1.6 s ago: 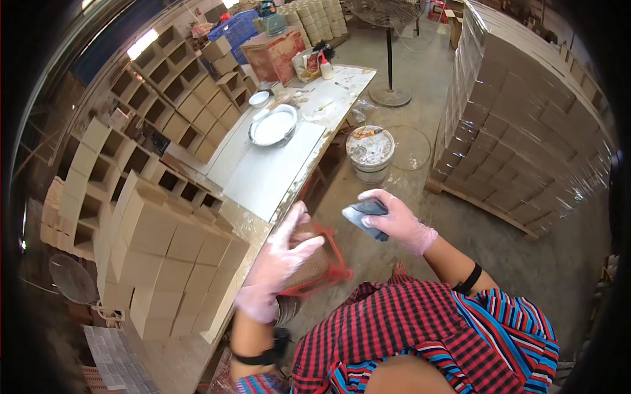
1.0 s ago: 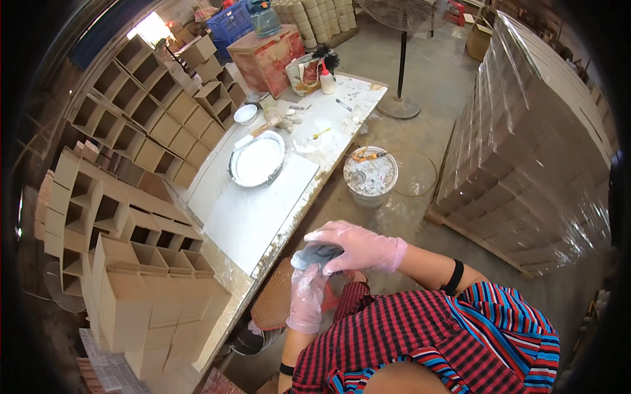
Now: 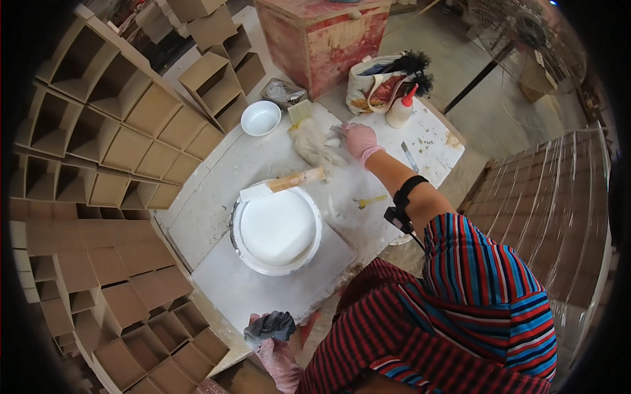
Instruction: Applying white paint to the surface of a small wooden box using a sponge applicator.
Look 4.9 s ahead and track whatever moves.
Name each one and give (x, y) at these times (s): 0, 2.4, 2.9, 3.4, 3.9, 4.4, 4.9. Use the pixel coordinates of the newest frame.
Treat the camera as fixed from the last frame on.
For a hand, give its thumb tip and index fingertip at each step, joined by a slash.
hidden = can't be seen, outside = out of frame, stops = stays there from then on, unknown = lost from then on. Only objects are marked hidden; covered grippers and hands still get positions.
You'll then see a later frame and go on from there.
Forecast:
grey cloth sponge applicator: (270, 327) hidden hidden (263, 320) (271, 321) (272, 319) (245, 341)
small flat metal strip: (338, 130) hidden hidden outside (300, 106) hidden hidden
right hand: (350, 136)/(347, 131) outside outside outside (308, 94)/(307, 99) (286, 162)/(293, 145) (392, 297)/(397, 289)

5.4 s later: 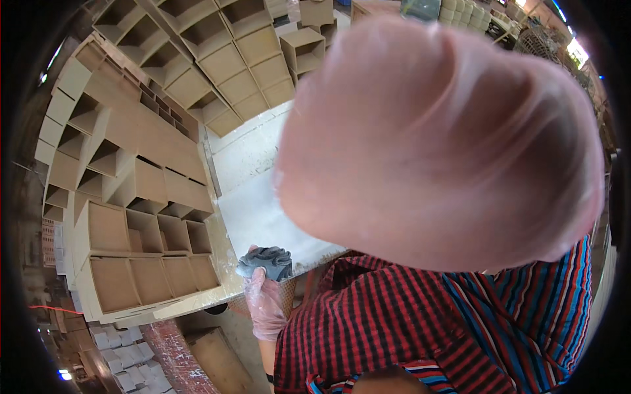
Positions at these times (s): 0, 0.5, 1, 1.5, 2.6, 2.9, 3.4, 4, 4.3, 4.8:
grey cloth sponge applicator: (264, 263) (245, 282) (245, 270) (282, 223) (356, 221) (349, 232) (334, 183) (346, 162) (318, 201) (292, 249)
small wooden box: hidden hidden (107, 350) (107, 350) (137, 307) (274, 252) (279, 248) (284, 248) (284, 246) (288, 242)
left hand: (262, 271)/(255, 251) (242, 289)/(236, 265) (254, 281)/(228, 260) (105, 336)/(96, 336) (139, 356)/(134, 345) (249, 273)/(253, 261) (247, 255)/(261, 242) (249, 254)/(265, 243) (248, 250)/(264, 241) (252, 244)/(269, 238)
right hand: (409, 147)/(414, 147) (258, 103)/(268, 100) (266, 280)/(236, 247) (285, 213)/(269, 215) (360, 214)/(351, 209) (346, 226)/(342, 217) (332, 191)/(331, 177) (338, 166)/(336, 154) (311, 203)/(307, 195) (291, 249)/(283, 242)

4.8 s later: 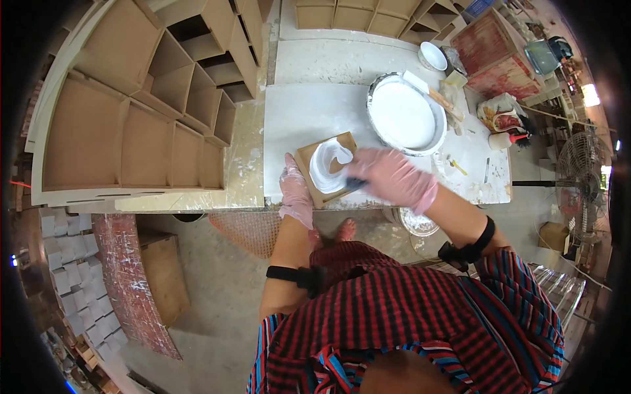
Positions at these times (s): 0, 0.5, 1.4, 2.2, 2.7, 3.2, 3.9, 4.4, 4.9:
grey cloth sponge applicator: (355, 180) (337, 152) (329, 189) (358, 197) (310, 155) (331, 140) (375, 187) (377, 171) (348, 156)
right hand: (354, 179)/(347, 167) (340, 163)/(333, 148) (336, 195)/(317, 180) (371, 206)/(351, 194) (327, 158)/(307, 146) (337, 144)/(327, 133) (378, 186)/(372, 177) (378, 178)/(372, 165) (354, 165)/(345, 153)

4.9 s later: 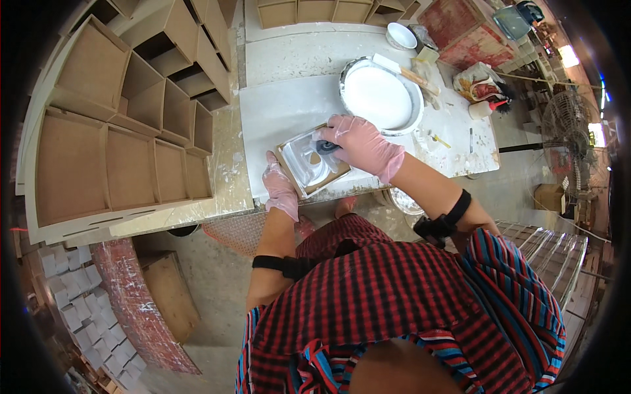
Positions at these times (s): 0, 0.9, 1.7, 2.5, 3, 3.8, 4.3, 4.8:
grey cloth sponge applicator: (326, 146) (325, 189) (322, 164) (331, 156) (351, 161) (366, 178) (371, 197) (358, 207)
small wooden box: (312, 162) (310, 164) (311, 165) (314, 161) (321, 158) (324, 161) (324, 164) (323, 168)
left hand: (266, 150)/(288, 155) (268, 151)/(289, 156) (268, 151)/(288, 156) (271, 151)/(290, 160) (272, 146)/(290, 154) (280, 136)/(288, 150) stops
right hand: (334, 154)/(323, 143) (331, 181)/(317, 180) (332, 165)/(302, 148) (346, 158)/(319, 142) (360, 152)/(342, 135) (377, 174)/(354, 154) (380, 197)/(358, 172) (368, 209)/(339, 190)

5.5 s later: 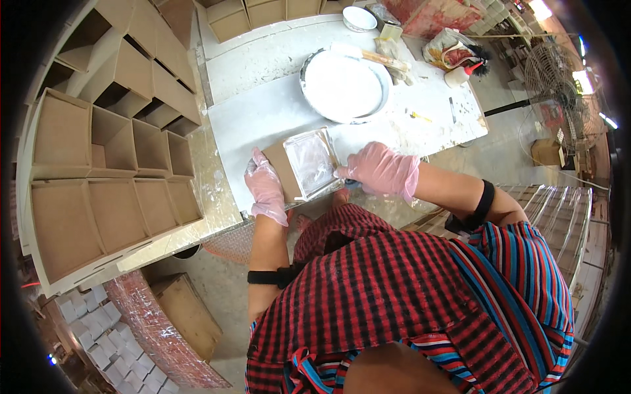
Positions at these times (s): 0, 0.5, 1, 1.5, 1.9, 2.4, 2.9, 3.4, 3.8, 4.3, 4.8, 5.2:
grey cloth sponge applicator: (352, 180) (349, 187) (349, 178) (344, 152) (349, 181) (341, 182) (335, 192) (321, 209) (327, 154) (294, 147) (287, 150) (275, 160)
small wooden box: (305, 164) (307, 165) (308, 163) (305, 163) (304, 164) (301, 166) (299, 169) (296, 171) (292, 168) stops
right hand: (361, 178)/(340, 170) (358, 178)/(334, 164) (361, 170)/(339, 165) (360, 152)/(333, 145) (361, 187)/(340, 175) (354, 187)/(337, 172) (347, 198)/(318, 184) (334, 211)/(300, 202) (331, 174)/(316, 152) (300, 156)/(286, 142) (297, 151)/(281, 137) (287, 163)/(272, 151)

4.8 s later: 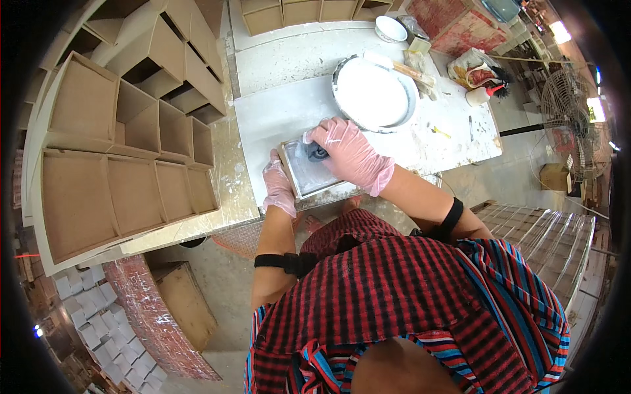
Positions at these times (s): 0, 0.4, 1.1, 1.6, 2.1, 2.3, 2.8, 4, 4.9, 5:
grey cloth sponge applicator: (315, 151) (302, 159) (346, 158) (343, 157) (293, 135) (305, 184) (356, 146) (391, 145) (334, 150) (338, 142)
small wooden box: (312, 166) (310, 167) (314, 163) (315, 162) (318, 162) (315, 162) (313, 162) (307, 150) (292, 154) (294, 152)
left hand: (272, 148)/(290, 151) (272, 149)/(289, 150) (273, 149)/(291, 148) (274, 148)/(292, 150) (278, 146)/(291, 153) (278, 150)/(288, 154) (274, 148)/(291, 150) (313, 152)/(303, 136) (312, 181)/(262, 146) (313, 179)/(263, 145)
right hand: (324, 153)/(311, 137) (314, 163)/(301, 150) (354, 165)/(340, 156) (349, 164)/(329, 149) (309, 136)/(290, 129) (315, 184)/(298, 178) (357, 148)/(346, 131) (394, 143)/(389, 126) (326, 147)/(322, 136) (331, 144)/(327, 133)

